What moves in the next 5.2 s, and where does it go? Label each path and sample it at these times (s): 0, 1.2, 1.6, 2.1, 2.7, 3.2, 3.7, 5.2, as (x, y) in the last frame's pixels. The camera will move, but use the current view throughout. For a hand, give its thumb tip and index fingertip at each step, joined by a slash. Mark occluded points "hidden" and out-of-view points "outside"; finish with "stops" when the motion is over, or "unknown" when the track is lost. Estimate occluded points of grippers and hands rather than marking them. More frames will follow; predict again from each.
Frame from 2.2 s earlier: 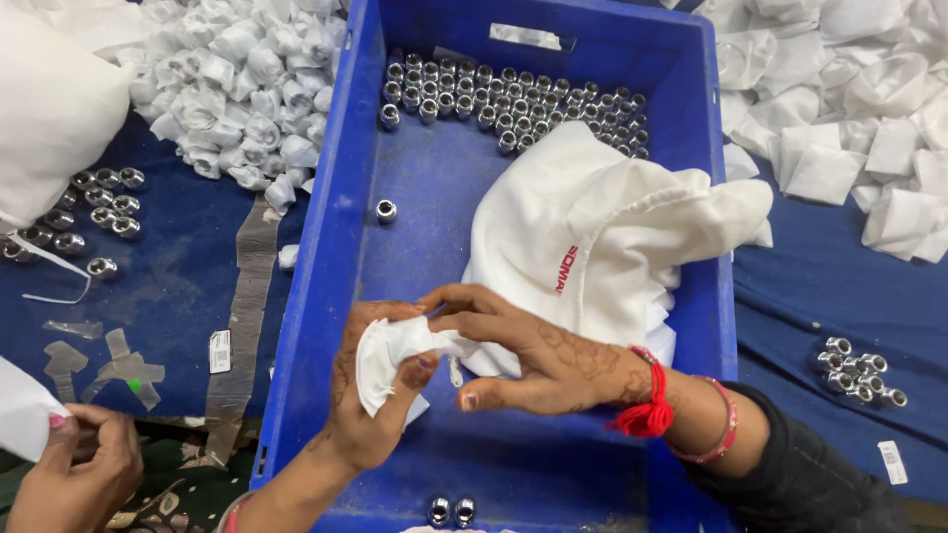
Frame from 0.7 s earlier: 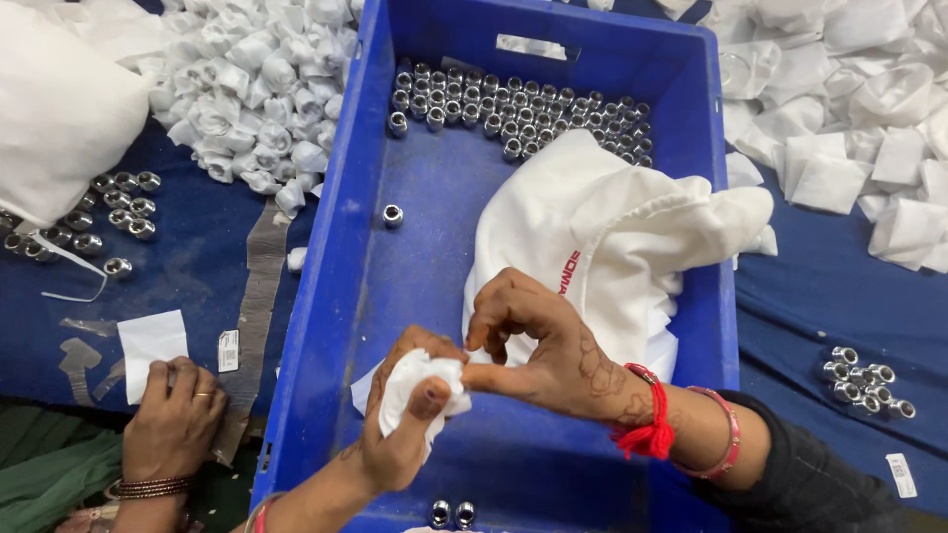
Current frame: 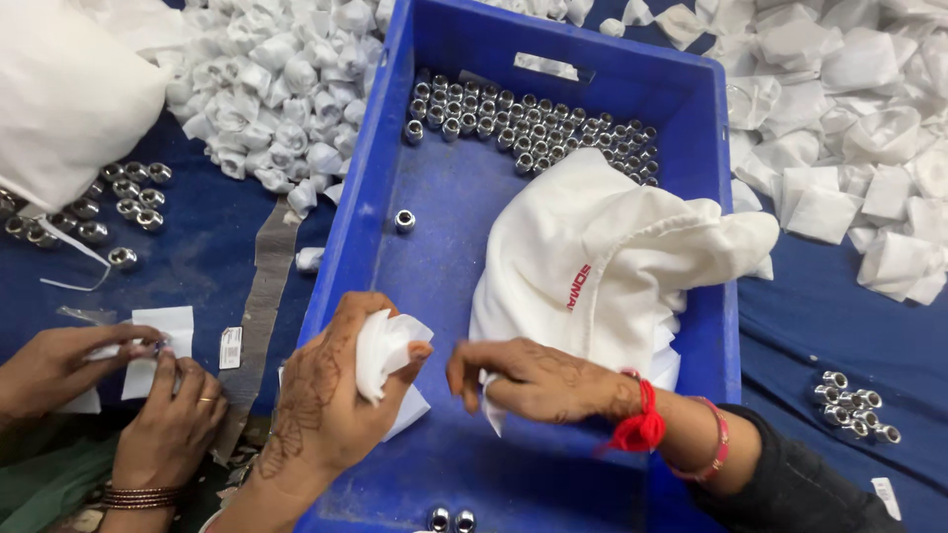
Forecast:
bunch of white wrapping sheets: (385, 352) (400, 341) (341, 323) (355, 332) (351, 339) (259, 310) (277, 294) (395, 368)
chrome fitting: (404, 221) (404, 221) (404, 221) (404, 221) (404, 221) (404, 221) (407, 219) (502, 318)
white wrapping sheet: hidden (462, 315) (532, 250) (440, 277) (420, 297) (313, 278) (313, 266) (442, 330)
left hand: (424, 356)/(390, 312) (427, 326)/(437, 299) (381, 323)/(379, 289) (393, 311)/(400, 304) (397, 310)/(400, 304) (281, 277)/(280, 257) (292, 265)/(302, 251) (453, 353)/(445, 321)
right hand: (502, 393)/(460, 392) (490, 312)/(490, 307) (554, 248)/(570, 227) (504, 295)/(489, 290) (485, 315)/(476, 288) (415, 237)/(406, 215) (408, 233)/(413, 206) (472, 336)/(517, 308)

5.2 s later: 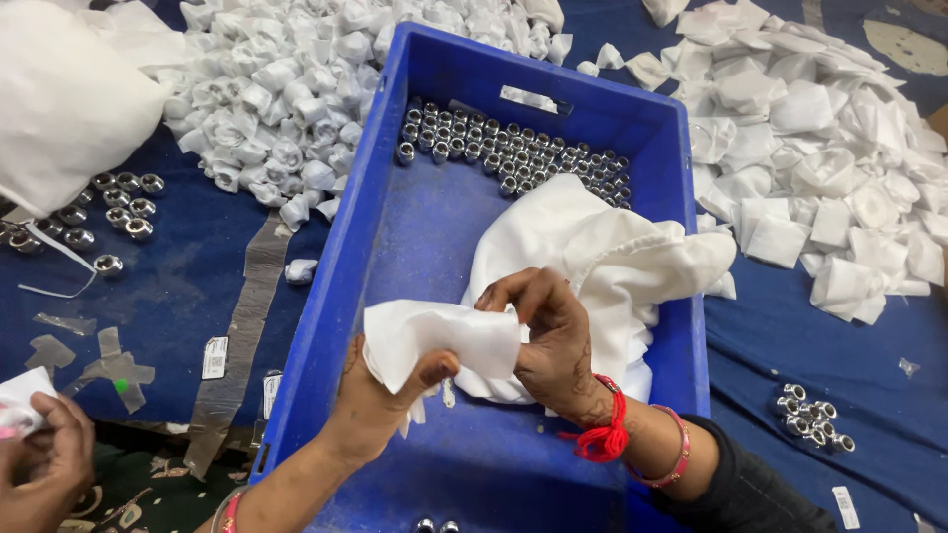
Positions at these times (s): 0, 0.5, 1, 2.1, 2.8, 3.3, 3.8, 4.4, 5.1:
bunch of white wrapping sheets: (394, 378) (381, 365) (368, 351) (392, 381) (391, 355) (317, 341) (348, 331) (375, 345) (359, 365)
chrome fitting: (501, 329) hidden hidden (435, 362) (433, 342) (460, 321) hidden hidden hidden
white wrapping sheet: (441, 341) (480, 348) (444, 346) (434, 360) (432, 339) (459, 325) hidden hidden hidden
white wrapping sheet: hidden hidden hidden hidden hidden hidden (383, 334) (435, 325) (458, 309)
left hand: (451, 363)/(442, 332) (483, 411)/(468, 368) (415, 342)/(413, 312) (422, 373)/(426, 342) (419, 353)/(420, 312) (340, 317)/(350, 288) (372, 318)/(366, 278) (408, 341)/(413, 296) (363, 320)/(377, 318)
right hand: (471, 345)/(515, 319) (482, 357)/(509, 331) (482, 364)/(462, 331) (459, 376)/(470, 365) (446, 389)/(432, 340) (454, 334)/(432, 329) (421, 359)/(423, 314) (463, 307)/(466, 311) (485, 280)/(471, 270)

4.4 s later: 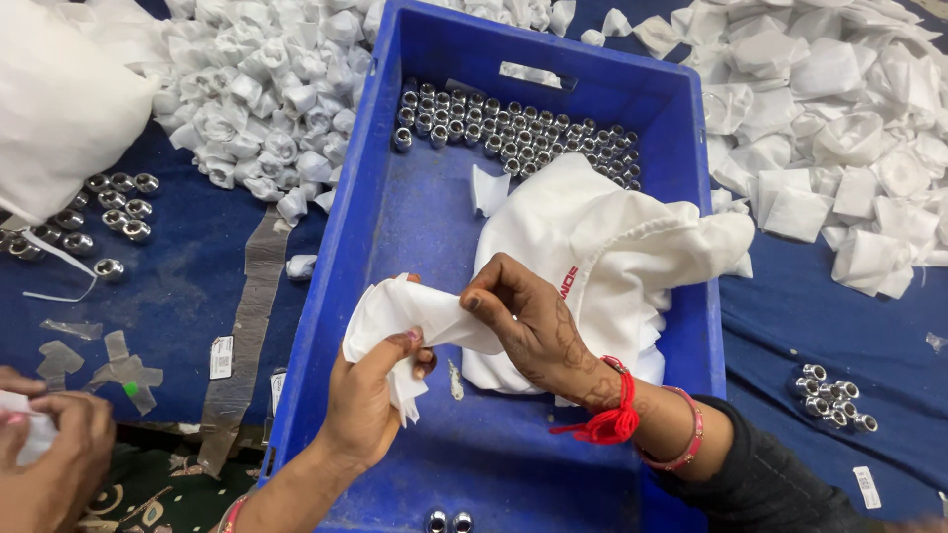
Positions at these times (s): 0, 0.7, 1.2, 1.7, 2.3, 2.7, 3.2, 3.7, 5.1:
bunch of white wrapping sheets: (379, 338) (363, 360) (404, 345) (360, 347) (404, 350) (374, 341) (339, 333) (370, 340) (327, 317)
white wrapping sheet: (438, 315) (461, 298) (467, 363) (453, 313) (459, 366) (407, 320) (406, 317) (466, 268) (326, 260)
small white square sheet: (489, 190) (489, 190) (489, 190) (489, 190) (489, 190) (489, 190) (489, 190) (489, 190) (438, 202)
left hand: (411, 332)/(415, 285) (364, 314)/(379, 311) (453, 357)/(429, 298) (402, 321)/(403, 331) (449, 361)/(438, 335) (419, 328)/(409, 313) (391, 314)/(374, 322) (417, 341)/(405, 321) (305, 279)/(316, 261)
right hand: (466, 295)/(470, 299) (488, 266)/(473, 256) (461, 313)/(462, 282) (479, 331)/(468, 287) (478, 365)/(480, 337) (442, 370)/(428, 278) (462, 329)/(449, 264) (482, 293)/(492, 268) (453, 219)/(459, 194)

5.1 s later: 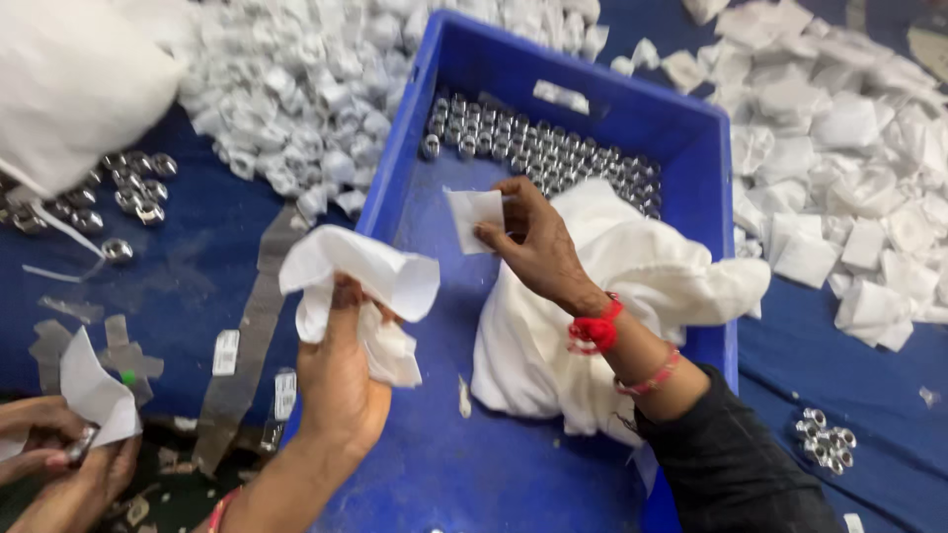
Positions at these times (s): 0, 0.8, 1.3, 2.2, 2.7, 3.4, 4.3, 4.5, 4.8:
bunch of white wrapping sheets: (358, 329) (339, 347) (354, 347) (390, 346) (381, 340) (423, 361) (470, 410) (426, 389) (433, 386)
chrome fitting: (431, 147) (431, 147) (436, 139) (551, 341) (521, 357) (519, 361) (542, 387) (533, 384) (518, 381)
white wrapping sheet: (363, 269) (362, 290) (391, 308) (419, 296) (407, 291) (463, 321) (522, 398) (503, 384) (482, 379)
left hand: (342, 288)/(350, 269) (344, 308)/(344, 286) (366, 312)/(371, 293) (400, 304)/(402, 285) (391, 302)/(392, 284) (454, 337)/(460, 325) (511, 418)/(502, 358) (475, 374)/(468, 343) (469, 378)/(463, 342)
right hand: (486, 237)/(494, 212) (461, 318)/(436, 312) (438, 155)/(438, 132) (539, 337)/(535, 318) (525, 383)/(502, 321) (523, 362)/(542, 344) (506, 390)/(542, 375) (526, 386)/(531, 350) (508, 463)/(488, 368)

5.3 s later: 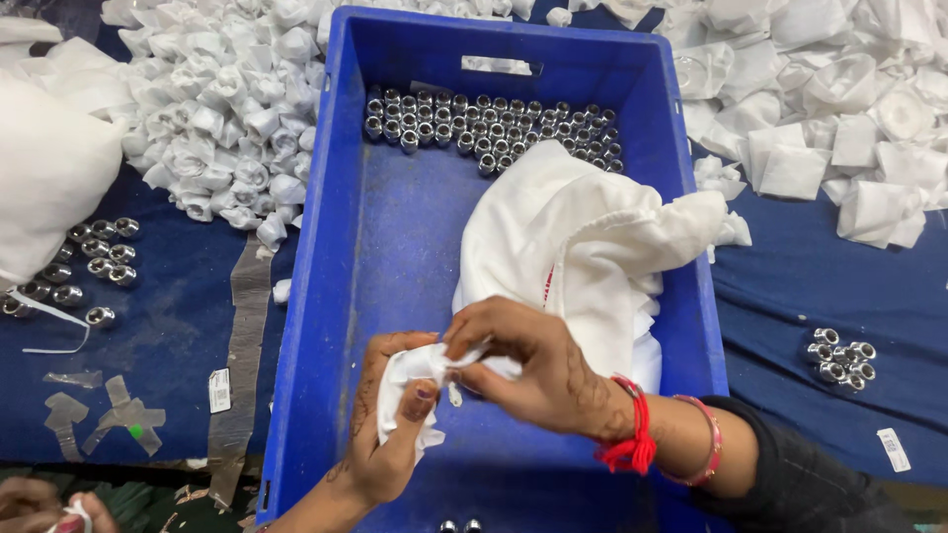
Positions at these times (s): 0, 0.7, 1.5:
bunch of white wrapping sheets: (400, 397) (420, 435) (438, 433)
chrome fitting: (432, 364) (457, 397) (454, 310)
white wrapping sheet: (441, 363) (457, 397) (454, 310)
left hand: (423, 382)/(424, 346) (456, 423)/(449, 380) (466, 436)/(454, 396)
right hand: (459, 374)/(450, 349) (460, 398)/(478, 391) (448, 322)/(432, 306)

